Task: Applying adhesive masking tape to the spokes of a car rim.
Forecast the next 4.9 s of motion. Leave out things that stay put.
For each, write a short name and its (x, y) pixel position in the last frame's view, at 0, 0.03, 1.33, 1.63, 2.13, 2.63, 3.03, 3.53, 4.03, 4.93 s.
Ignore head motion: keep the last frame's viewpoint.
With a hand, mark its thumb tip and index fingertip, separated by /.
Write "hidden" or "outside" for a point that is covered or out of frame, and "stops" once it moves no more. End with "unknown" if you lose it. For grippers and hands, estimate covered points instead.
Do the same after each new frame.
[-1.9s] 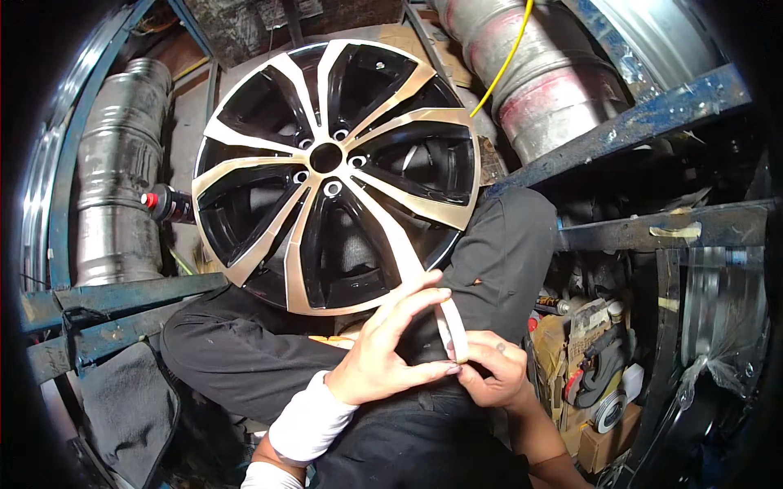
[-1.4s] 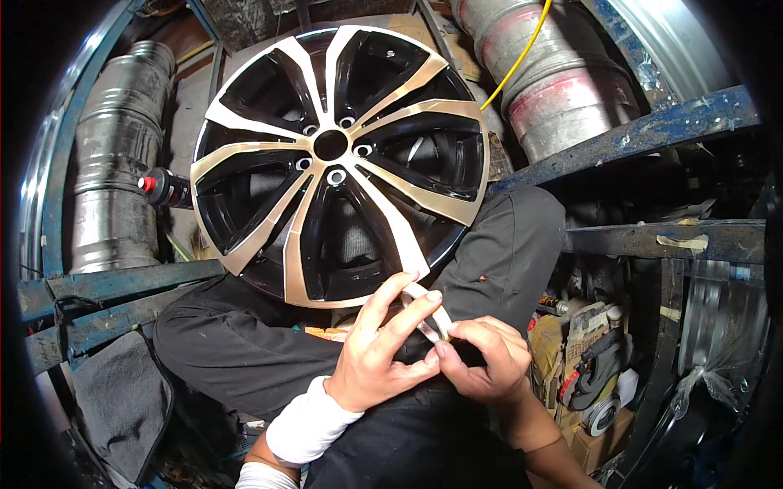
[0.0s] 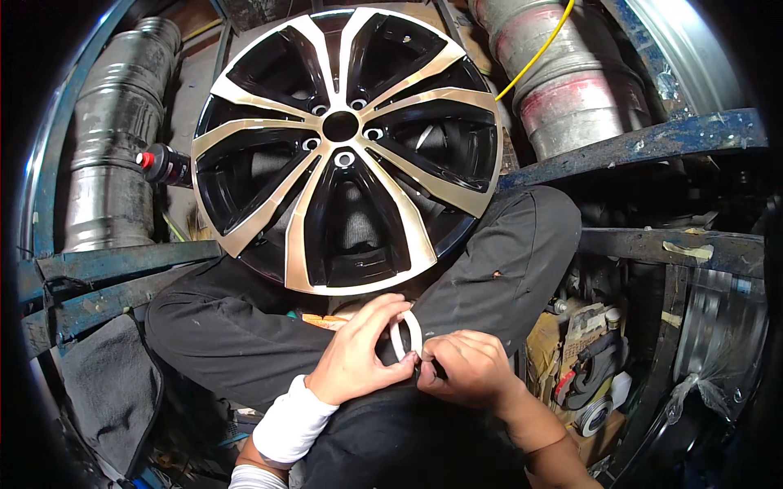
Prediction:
roll of cream masking tape: (406, 336) (407, 338) (344, 325) (335, 303) (356, 312) (356, 314) (358, 314) (360, 307) stops
left hand: (412, 357)/(411, 305) (413, 357)/(412, 306) (296, 307)/(297, 303) (284, 282)/(282, 281) (305, 284)/(296, 279) (306, 285)/(297, 280) (304, 284)/(296, 280) (311, 295)/(305, 290) (331, 317)/(324, 310) (337, 335)/(330, 329)
right hand: (430, 363)/(432, 358) (428, 362)/(431, 357) (370, 362)/(343, 350) (349, 332)/(319, 313) (353, 328)/(333, 292) (354, 324)/(332, 287) (362, 321)/(331, 286) (358, 327)/(333, 294) (366, 326)/(343, 300) (365, 326)/(347, 304)

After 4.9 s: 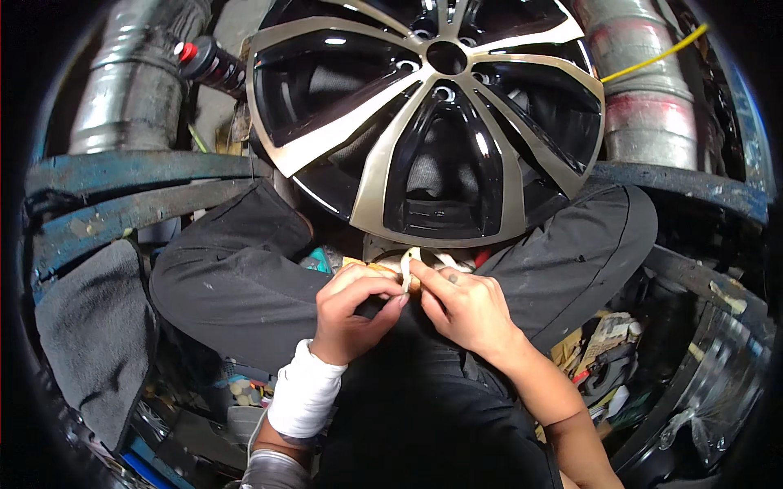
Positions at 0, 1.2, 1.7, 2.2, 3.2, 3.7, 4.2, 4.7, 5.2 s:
roll of cream masking tape: (432, 268) (449, 291) (443, 305) (446, 284) (444, 294) (442, 291) (453, 292) (448, 295) (432, 266)
left hand: (397, 294)/(393, 287) (357, 248)/(348, 247) (360, 248)/(352, 245) (355, 226)/(348, 223) (360, 268)/(356, 263) (370, 272)/(361, 269) (378, 287)/(374, 282) (351, 240)/(341, 238) (352, 215)/(343, 218)
right hand: (428, 289)/(415, 261) (445, 325)/(430, 301) (436, 330)/(428, 304) (460, 308)/(426, 272) (437, 324)/(425, 309) (448, 316)/(437, 301) (452, 317)/(441, 302) (442, 319)/(430, 298) (437, 278)/(411, 244)

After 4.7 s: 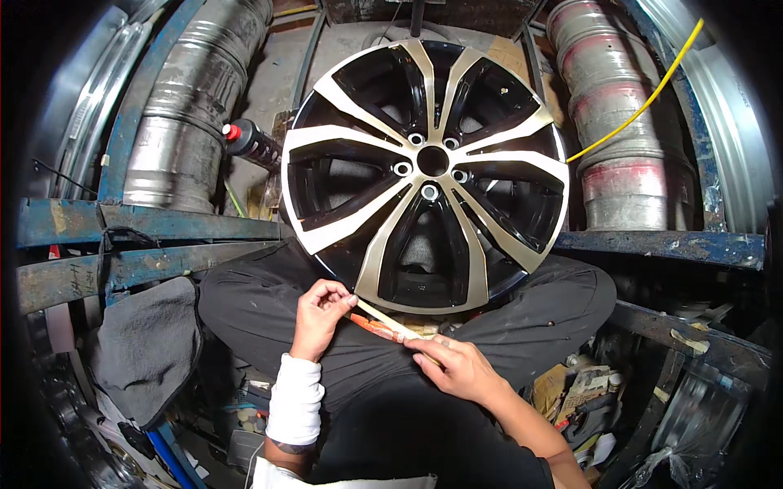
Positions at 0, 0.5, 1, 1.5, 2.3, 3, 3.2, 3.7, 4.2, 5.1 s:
roll of cream masking tape: (425, 345) (413, 322) (411, 320) (409, 324) (409, 325) (410, 326) (411, 327) (412, 327) (411, 327) (405, 327)
left hand: (355, 299)/(347, 297) (356, 281)/(350, 282) (360, 282)/(353, 281) (359, 283)/(352, 281) (358, 284)/(351, 282) (357, 283)/(350, 282) (357, 282)/(351, 282) (359, 282)/(351, 281) (363, 288)/(349, 278) (365, 290)/(348, 278)
right hand: (418, 362)/(409, 346) (414, 331)/(396, 305) (414, 333)/(400, 304) (416, 337)/(401, 305) (416, 339)/(401, 306) (415, 343)/(404, 310) (416, 341)/(404, 308) (416, 339)/(404, 308) stops

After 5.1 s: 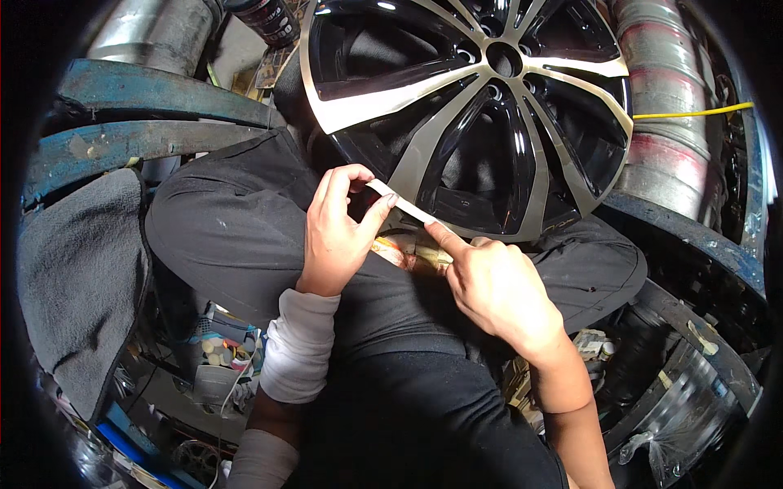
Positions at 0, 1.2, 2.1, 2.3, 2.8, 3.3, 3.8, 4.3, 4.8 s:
left hand: (389, 196)/(369, 176) (389, 201)/(352, 155) (379, 197)/(345, 152) (378, 197)/(346, 153) (382, 198)/(351, 153) (384, 198)/(351, 153) (391, 205)/(356, 157) (390, 204)/(358, 156) (399, 209)/(362, 158)
right hand: (452, 265)/(444, 225) (461, 263)/(457, 237) (456, 265)/(453, 244) (446, 263)/(446, 236) (454, 255)/(451, 233) (451, 255)/(450, 230) (465, 256)/(451, 232) (464, 265)/(462, 237) (462, 261)/(462, 242)

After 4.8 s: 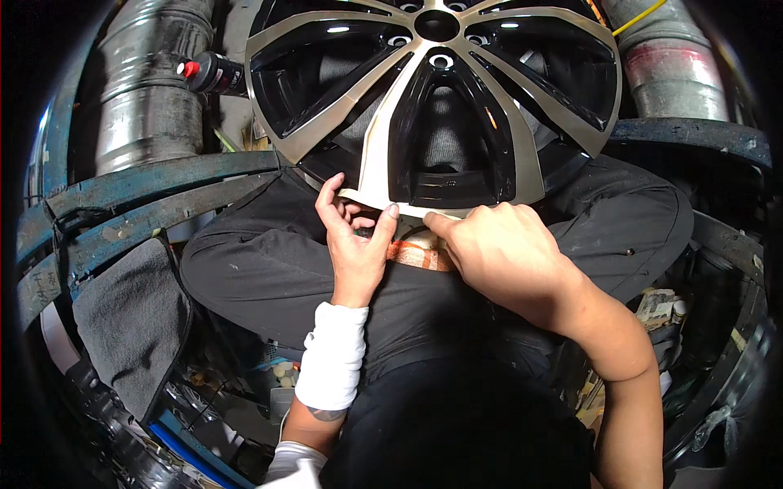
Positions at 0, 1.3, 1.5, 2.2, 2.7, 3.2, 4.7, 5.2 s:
roll of cream masking tape: (447, 232) (448, 234) (446, 234) (451, 236) (459, 237) (458, 230) (473, 236) (480, 232)
left hand: (393, 210)/(342, 174) (382, 208)/(328, 175) (379, 206)/(326, 176) (406, 217)/(341, 176) (395, 214)/(333, 178) (408, 214)/(342, 169) stops
right hand: (456, 245)/(453, 225) (455, 243)/(457, 227) (456, 239)/(457, 225) (461, 240)/(451, 219) (473, 238)/(452, 221) (466, 233)/(453, 214) (481, 245)/(462, 228) (492, 240)/(479, 216)

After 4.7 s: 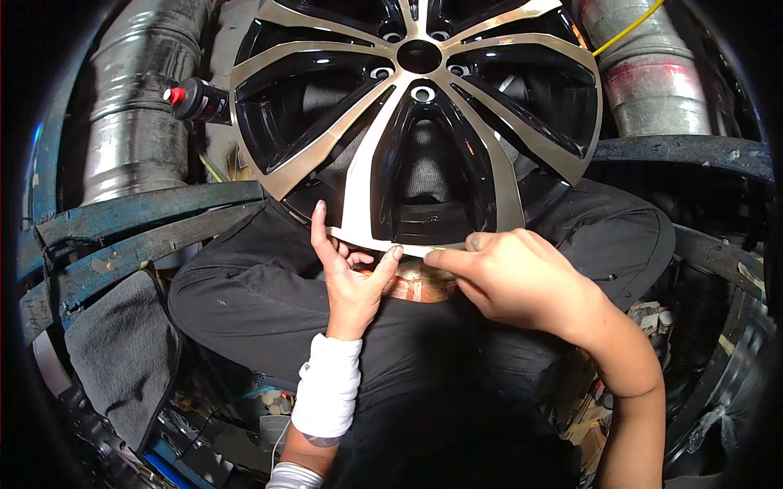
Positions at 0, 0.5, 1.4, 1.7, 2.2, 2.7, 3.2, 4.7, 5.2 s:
left hand: (398, 251)/(318, 203) (393, 251)/(320, 201) (395, 251)/(319, 203) (395, 252)/(320, 202) (392, 251)/(318, 201) (400, 252)/(323, 203) (400, 252)/(328, 201) (419, 257)/(340, 212) (412, 252)/(338, 210)
right hand: (463, 279)/(444, 264) (474, 273)/(460, 249) (477, 274)/(451, 250) (478, 278)/(458, 253) (478, 278)/(461, 255) (478, 275)/(462, 255) (478, 271)/(465, 254) (483, 269)/(465, 250) (485, 271)/(465, 251)

